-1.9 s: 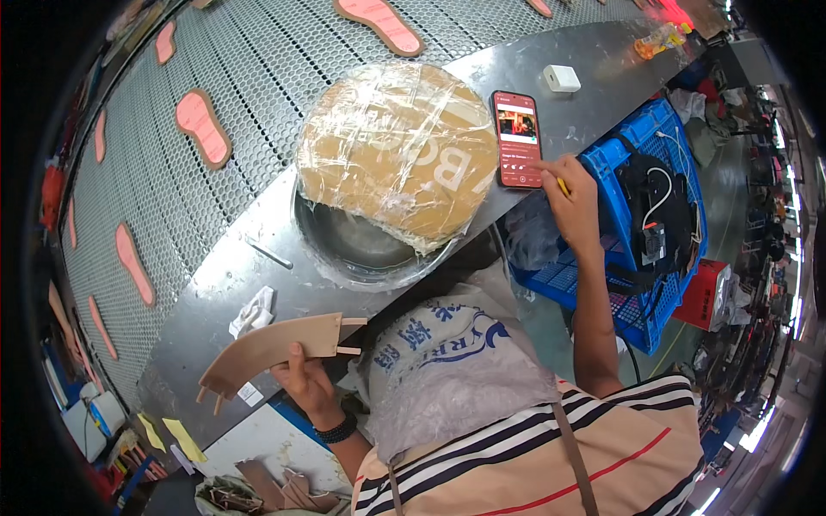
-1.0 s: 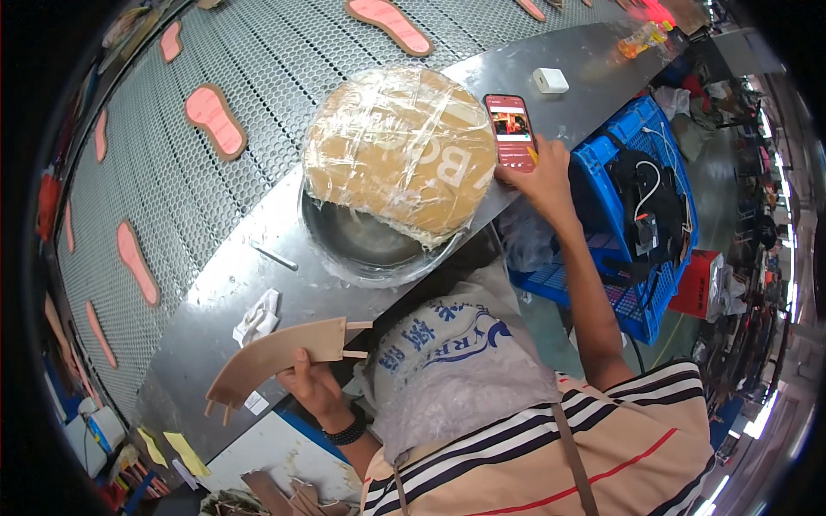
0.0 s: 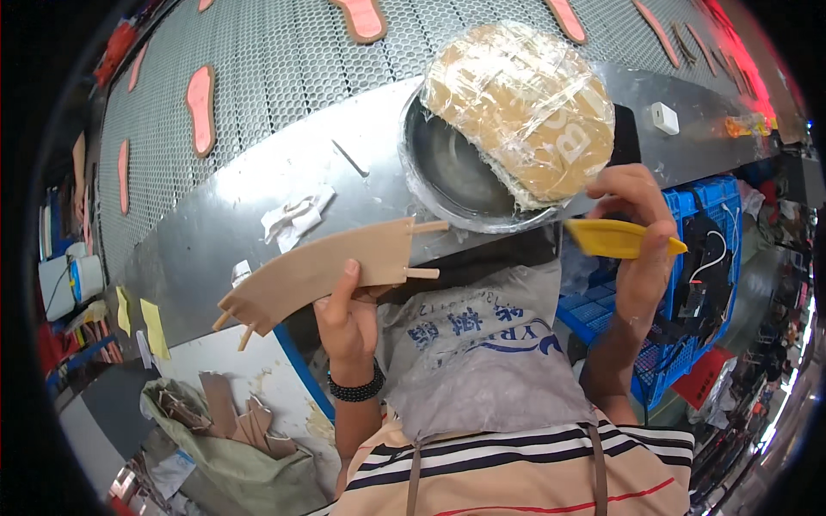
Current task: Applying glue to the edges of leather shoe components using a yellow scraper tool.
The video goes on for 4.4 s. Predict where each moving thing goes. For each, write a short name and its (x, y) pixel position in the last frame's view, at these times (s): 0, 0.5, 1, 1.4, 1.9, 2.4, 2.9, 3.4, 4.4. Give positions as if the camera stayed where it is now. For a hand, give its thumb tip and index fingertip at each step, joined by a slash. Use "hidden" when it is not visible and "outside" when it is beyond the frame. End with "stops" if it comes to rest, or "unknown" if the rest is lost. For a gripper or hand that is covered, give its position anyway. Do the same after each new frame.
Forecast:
yellow glue scraper: (622, 239) (517, 199) (504, 192) (472, 252) (464, 267) (523, 222) (487, 248) (490, 275) (705, 222)
tan leather strap: (319, 267) (310, 282) (313, 273) (319, 275) (315, 274) (311, 276) (361, 270) (314, 253) outside
left hand: (348, 265)/(348, 241) (338, 272)/(331, 245) (345, 261)/(337, 240) (353, 260)/(344, 238) (350, 251)/(344, 229) (342, 257)/(337, 230) (335, 292)/(334, 273) (364, 246)/(347, 167) outside
right hand: (678, 215)/(599, 187) (501, 199)/(502, 179) (482, 195)/(483, 179) (454, 256)/(446, 230) (448, 257)/(437, 247) (490, 199)/(490, 179) (426, 251)/(413, 193) (421, 288)/(416, 240) (718, 226)/(684, 196)

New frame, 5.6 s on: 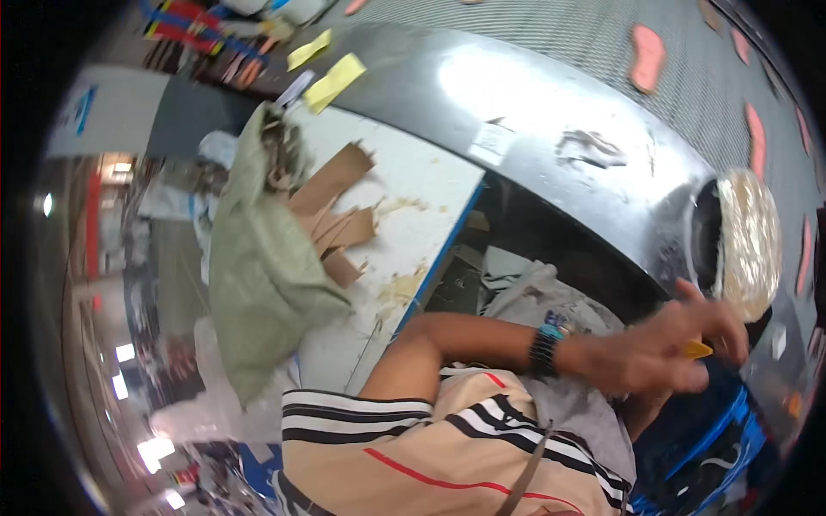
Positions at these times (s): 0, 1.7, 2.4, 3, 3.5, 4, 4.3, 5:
yellow glue scraper: (697, 348) (719, 275) (720, 278) (679, 282) (697, 277) (742, 286) (717, 288) (738, 294)
tan leather strap: (329, 181) (419, 78) (614, 163) (649, 164) (667, 168) (670, 163) (713, 215) (676, 179)
left hand: (695, 389)/(731, 358) (435, 77)/(430, 67) (601, 197)/(592, 177) (634, 195)/(621, 169) (646, 192)/(634, 172) (644, 186)/(634, 166) (606, 205)/(615, 197) (654, 197)/(650, 189)
right hand: (667, 316)/(680, 281) (721, 280)/(725, 270) (720, 275)/(722, 268) (671, 295)/(683, 276) (688, 278)/(703, 262) (738, 272)/(745, 263) (701, 252)/(709, 235) (732, 284)/(746, 265)

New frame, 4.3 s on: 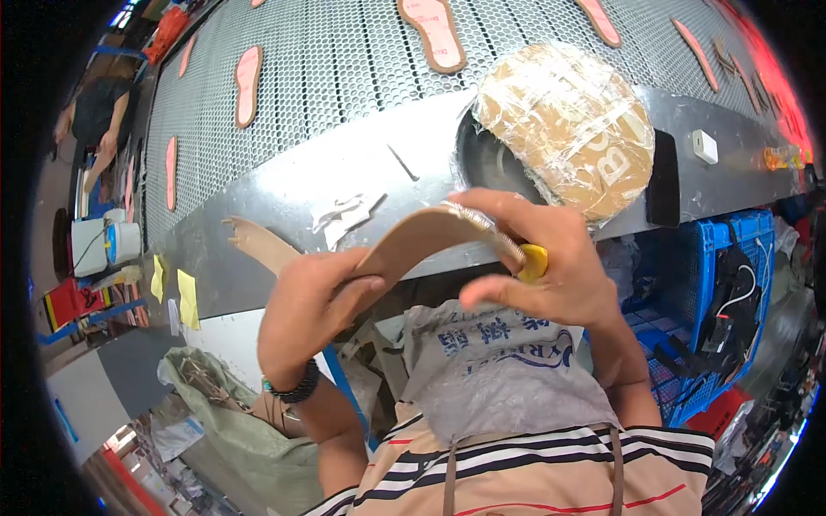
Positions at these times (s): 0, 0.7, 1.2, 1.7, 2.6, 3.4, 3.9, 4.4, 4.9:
yellow glue scraper: (532, 262) (579, 227) (540, 217) (521, 259) (684, 214) (702, 221) (573, 207) (545, 214) (544, 219)
tan leather strap: (432, 228) (364, 245) (377, 256) (373, 250) (476, 49) hidden hidden hidden hidden
tan leather strap: (267, 248) (267, 248) (267, 248) (267, 248) (267, 248) (267, 248) (287, 262) (308, 255) (351, 239)
left hand: (370, 279)/(375, 260) (405, 226)/(406, 209) (414, 238)/(416, 229) (420, 230)/(421, 220) (508, 48)/(502, 63) (275, 30)/(287, 29) (291, 260)/(283, 269) (329, 254)/(330, 225) (381, 241)/(362, 213)
right hand: (475, 251)/(478, 215) (564, 220)/(568, 182) (535, 219)/(535, 204) (516, 270)/(510, 253) (677, 201)/(685, 188) (718, 232)/(714, 208) (584, 213)/(577, 196) (540, 219)/(535, 205) (549, 216)/(542, 207)

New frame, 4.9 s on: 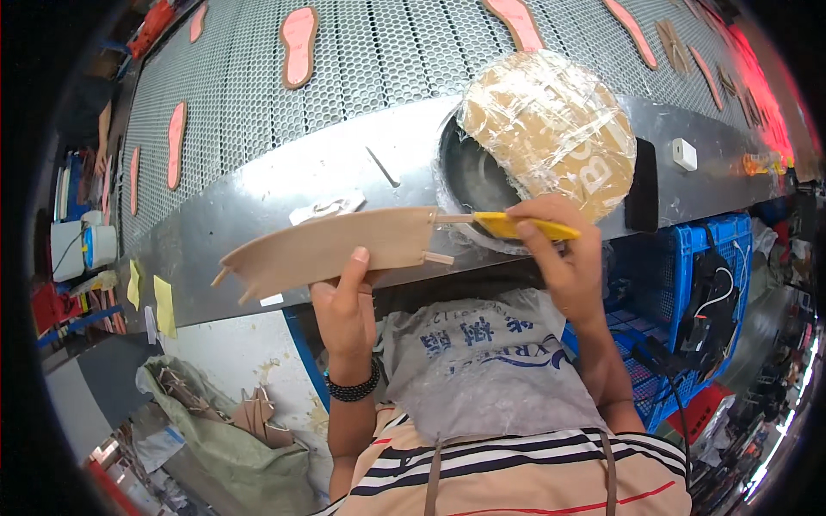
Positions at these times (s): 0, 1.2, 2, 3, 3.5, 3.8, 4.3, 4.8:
yellow glue scraper: (525, 227) (522, 227) (517, 271) (520, 222) (501, 286) (480, 264) (556, 214) (700, 264)
tan leather strap: (330, 248) (338, 275) (401, 246) (342, 260) (347, 252) (326, 251) (287, 179) (617, 25)
left hand: (361, 249)/(341, 221) (379, 258)/(364, 228) (343, 266)/(364, 238) (371, 244)/(361, 224) (380, 232)/(373, 211) (352, 222)/(342, 204) (316, 167)/(315, 154) (630, 33)/(621, 41)
right hand: (531, 224)/(524, 215) (503, 227)/(508, 209) (463, 267)/(458, 242) (522, 222)/(517, 207) (501, 299)/(491, 283) (485, 256)/(468, 246) (551, 201)/(558, 188) (703, 260)/(713, 253)

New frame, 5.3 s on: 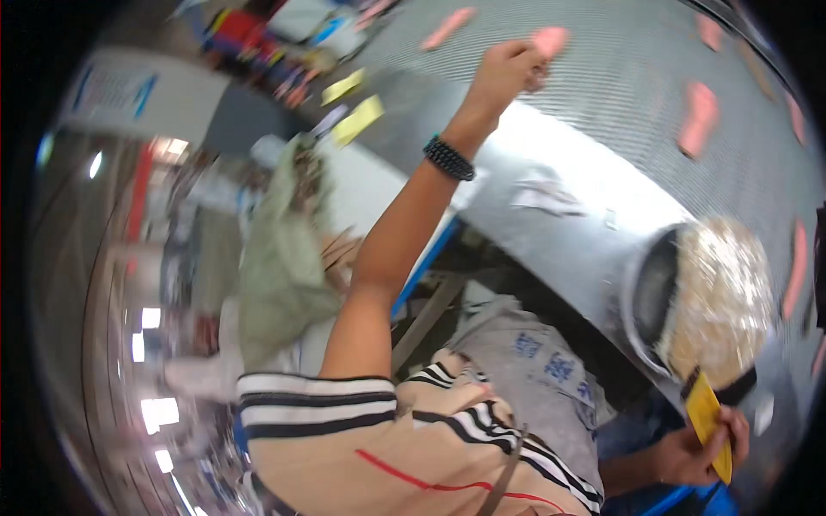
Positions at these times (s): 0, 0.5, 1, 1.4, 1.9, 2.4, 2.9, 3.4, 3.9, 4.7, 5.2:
yellow glue scraper: (707, 423) (697, 386) (697, 370) (658, 328) (642, 324) (640, 341) (602, 357) (631, 317) (620, 354) (645, 331) (636, 328)
tan leather strap: hidden hidden (334, 156) (482, 304) (490, 320) (502, 249) (504, 242) (512, 249) (569, 296) (519, 227) (512, 236)
left hand: (535, 59)/(545, 71) (305, 182)/(287, 180) (341, 167)/(336, 160) (490, 253)/(527, 238) (491, 369)/(551, 327) (534, 259)/(543, 248) (540, 247)/(549, 236) (539, 245)/(550, 234) (534, 260)/(556, 244) (546, 236)/(556, 216) (541, 248)/(549, 228)
right hand: (722, 427)/(730, 418) (722, 391)/(725, 377) (715, 373)/(725, 360) (655, 325)/(663, 313) (635, 319)/(643, 310) (632, 330)/(644, 318) (592, 361)/(598, 351) (628, 310)/(638, 294) (573, 322)/(592, 300) (639, 326)/(647, 315) (635, 324)/(642, 315)

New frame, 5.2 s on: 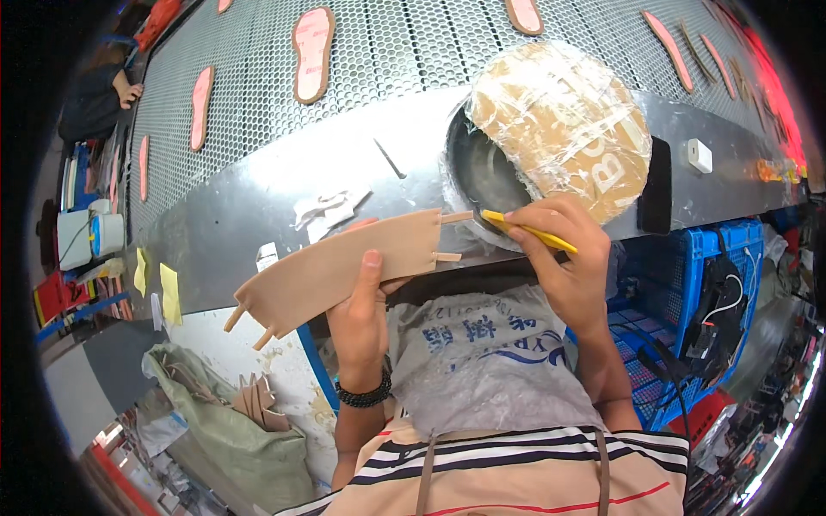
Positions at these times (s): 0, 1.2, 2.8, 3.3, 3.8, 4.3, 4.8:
yellow glue scraper: (528, 231) (539, 258) (630, 225) (620, 240) (527, 295) (603, 254) (611, 275)
green woven sack: (228, 439) (228, 439) (228, 439) (221, 443) (210, 452) (197, 486) (188, 466)
right hand: (524, 228)/(522, 216) (509, 247)/(510, 239) (640, 211)/(640, 197) (625, 223)/(626, 205) (538, 290)/(520, 277) (608, 248)/(605, 234) (619, 274)/(623, 253)

